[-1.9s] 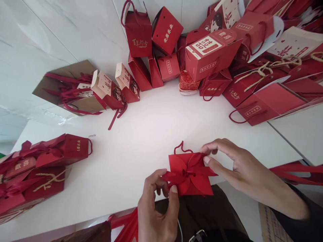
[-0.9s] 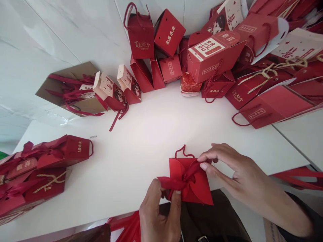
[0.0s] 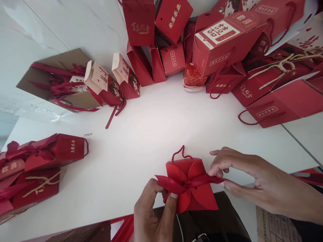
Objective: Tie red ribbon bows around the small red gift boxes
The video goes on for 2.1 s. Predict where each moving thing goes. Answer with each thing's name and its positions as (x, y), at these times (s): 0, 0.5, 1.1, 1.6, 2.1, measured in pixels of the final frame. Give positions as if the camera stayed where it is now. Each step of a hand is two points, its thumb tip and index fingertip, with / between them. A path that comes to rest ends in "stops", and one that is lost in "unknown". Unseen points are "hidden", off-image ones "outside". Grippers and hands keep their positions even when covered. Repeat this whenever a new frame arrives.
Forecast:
red gift box with petal-fold top: (191, 186) (190, 183) (183, 181) (186, 184) (188, 183)
red satin ribbon bow: (188, 184) (186, 184) (180, 193) (186, 184) (191, 177)
left hand: (173, 187)/(176, 193) (169, 190)/(174, 199) (173, 197)/(181, 195) (174, 191)/(179, 195) (183, 190)/(191, 187)
right hand: (217, 180)/(211, 179) (213, 168)/(207, 172) (190, 184)/(188, 188) (195, 184)/(195, 185) (200, 182)/(197, 182)

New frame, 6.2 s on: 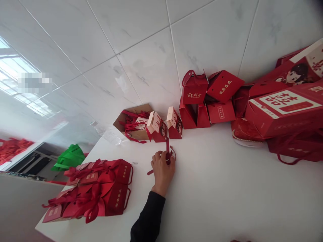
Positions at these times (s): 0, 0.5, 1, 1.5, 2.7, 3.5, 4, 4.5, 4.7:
dark red strap with gold studs: (172, 155) (177, 169) (191, 196) (214, 234) (216, 237) (213, 236) outside outside outside
dark red strap with flower end: (168, 146) (176, 153) (178, 158) stops
short dark red strap: (151, 172) (155, 169) (168, 174) stops
long dark red strap: (171, 155) (183, 163) (189, 185) stops
left hand: (169, 157)/(169, 153) (178, 174)/(180, 165) (185, 198)/(190, 197) (214, 236)/(220, 231) outside/(219, 231) outside outside outside outside

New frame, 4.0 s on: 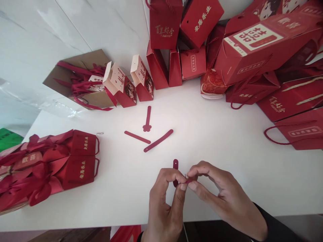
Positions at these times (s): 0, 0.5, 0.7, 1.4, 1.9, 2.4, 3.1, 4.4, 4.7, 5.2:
dark red strap with gold studs: (179, 176) (183, 178) (188, 186) (189, 191) (185, 187) (189, 193) (191, 202) (183, 187) (181, 197) (172, 199)
left hand: (181, 180)/(185, 184) (186, 184)/(187, 189) (190, 188)/(191, 190) (188, 192)/(188, 188) (188, 190)/(186, 189) (188, 190)/(188, 196) (190, 193)/(190, 200) (191, 187)/(187, 184) (187, 184)/(186, 184) (182, 182)/(186, 183)
right hand: (190, 180)/(187, 181) (191, 186)/(193, 190) (193, 189)/(195, 192) (192, 191)/(194, 197) (193, 187)/(196, 196) (194, 189)/(191, 194) (193, 191)/(195, 200) (191, 184)/(192, 193) (191, 181)/(192, 192) (190, 184)/(191, 191)

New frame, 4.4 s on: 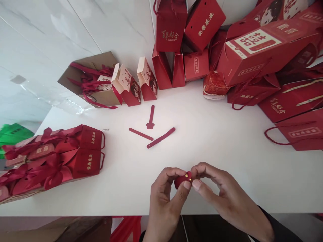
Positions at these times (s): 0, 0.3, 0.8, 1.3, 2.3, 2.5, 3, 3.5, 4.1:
dark red strap with gold studs: (184, 180) (181, 189) (172, 191) (173, 190) (191, 174) (186, 165) (147, 127) stops
short dark red strap: (141, 134) (141, 134) (141, 134) (141, 134) (141, 134) (148, 139) (129, 128) stops
cream and red cartoon gift box: (126, 85) (126, 85) (126, 85) (126, 85) (126, 85) (126, 85) (126, 85) (121, 85) (179, 148)
left hand: (190, 179)/(187, 177) (187, 176)/(186, 176) (183, 175)/(186, 176) (188, 175)/(191, 177) (160, 134)/(164, 124) (140, 128)/(141, 118) (130, 130)/(133, 123) (113, 82)/(110, 83) (162, 144)/(165, 144)
right hand: (191, 177)/(191, 186) (191, 174)/(191, 185) (190, 177)/(190, 184) (191, 174)/(189, 181) (197, 153)/(194, 155) (187, 145)/(186, 148) (157, 122)/(156, 120) (172, 139)/(169, 140) (188, 144)/(187, 132)

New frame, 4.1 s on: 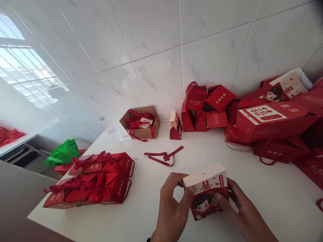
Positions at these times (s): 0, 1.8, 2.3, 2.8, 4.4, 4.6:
cream and red cartoon gift box: (207, 193) (207, 205) (165, 143) (152, 134) stops
long red satin ribbon: hidden (127, 149) (77, 232) (156, 193) (227, 168) (229, 169)
left hand: (192, 184)/(194, 185) (109, 151)/(109, 156) (67, 208)/(68, 208) (153, 189)/(154, 193) (194, 90)/(190, 87) (194, 85)/(189, 83)
right hand: (216, 192)/(214, 177) (222, 210)/(219, 191) (172, 144)/(174, 138) (155, 190)/(150, 190) (236, 171)/(236, 184) (237, 173)/(237, 186)

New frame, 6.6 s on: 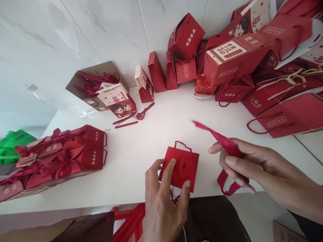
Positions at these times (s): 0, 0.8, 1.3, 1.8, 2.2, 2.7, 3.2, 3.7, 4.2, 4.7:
long red satin ribbon: (230, 148) (221, 171) (220, 180) (216, 177) (183, 173) (233, 156) (170, 171) (155, 169) (168, 170) (182, 169)
red gift box with cord handles: (180, 169) (184, 172) (183, 170) (183, 171) (183, 172) (178, 172) (179, 173) (185, 172) (187, 171) (188, 171)
left hand: (180, 179)/(173, 160) (180, 176)/(192, 165) (180, 172)/(189, 163) (185, 170)/(190, 172) (172, 170)/(179, 175) (160, 174)/(155, 165) (159, 171)/(162, 168) (118, 165)/(122, 171) (156, 177)/(161, 178) (167, 168)/(174, 169)
right hand: (223, 154)/(211, 160) (209, 163)/(207, 177) (204, 171)/(220, 186) (198, 172)/(209, 185) (190, 167)/(182, 158) (176, 165)/(175, 172) (170, 166)/(171, 174) (180, 176)/(176, 150) (207, 165)/(201, 155) (205, 166)/(203, 167)

